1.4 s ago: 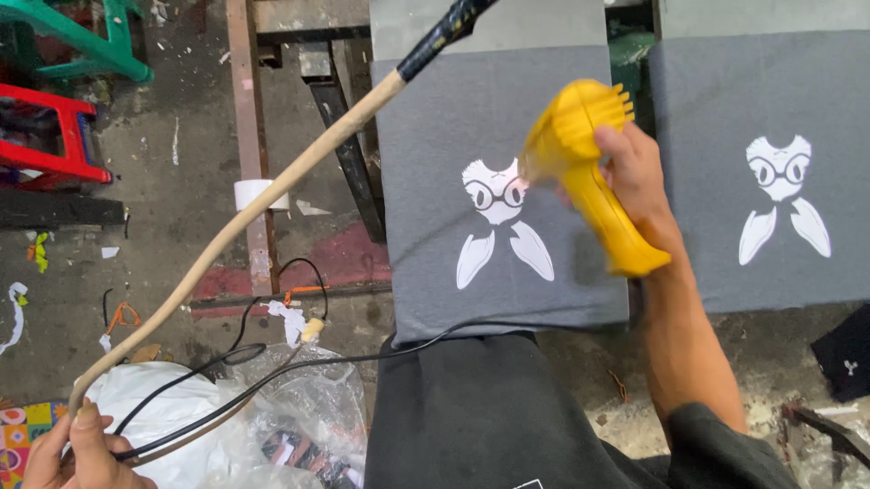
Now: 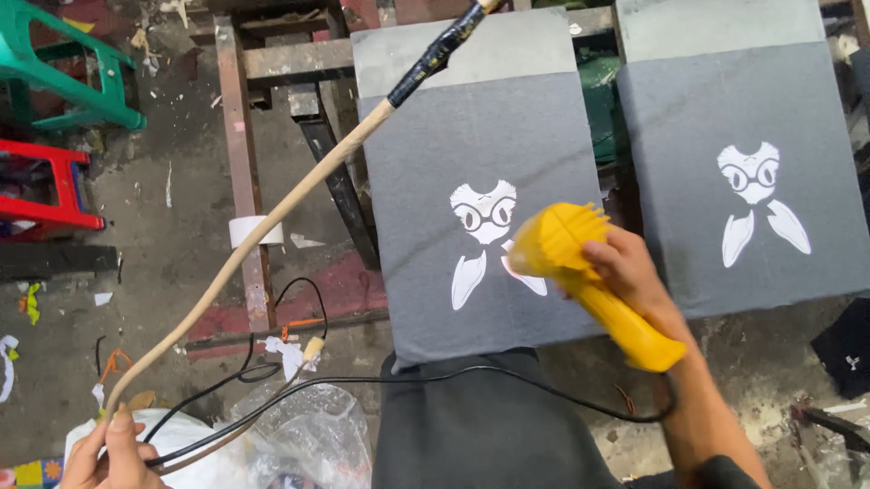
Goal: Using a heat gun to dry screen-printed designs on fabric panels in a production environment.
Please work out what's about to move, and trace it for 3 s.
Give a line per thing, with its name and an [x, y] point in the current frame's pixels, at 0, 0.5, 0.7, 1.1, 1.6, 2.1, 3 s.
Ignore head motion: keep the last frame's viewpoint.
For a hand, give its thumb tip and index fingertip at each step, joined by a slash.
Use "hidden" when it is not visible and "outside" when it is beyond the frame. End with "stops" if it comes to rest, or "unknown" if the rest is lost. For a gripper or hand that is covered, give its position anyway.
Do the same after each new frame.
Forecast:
yellow heat gun: [585, 278] [576, 271] [600, 304] [606, 302] [585, 300] [600, 316] [541, 216]
right hand: [579, 246]/[569, 245] [580, 242]/[569, 243] [589, 264]/[583, 262] [606, 268]/[597, 268] [590, 270]/[577, 261] [598, 289]/[583, 274] [543, 185]/[540, 189]

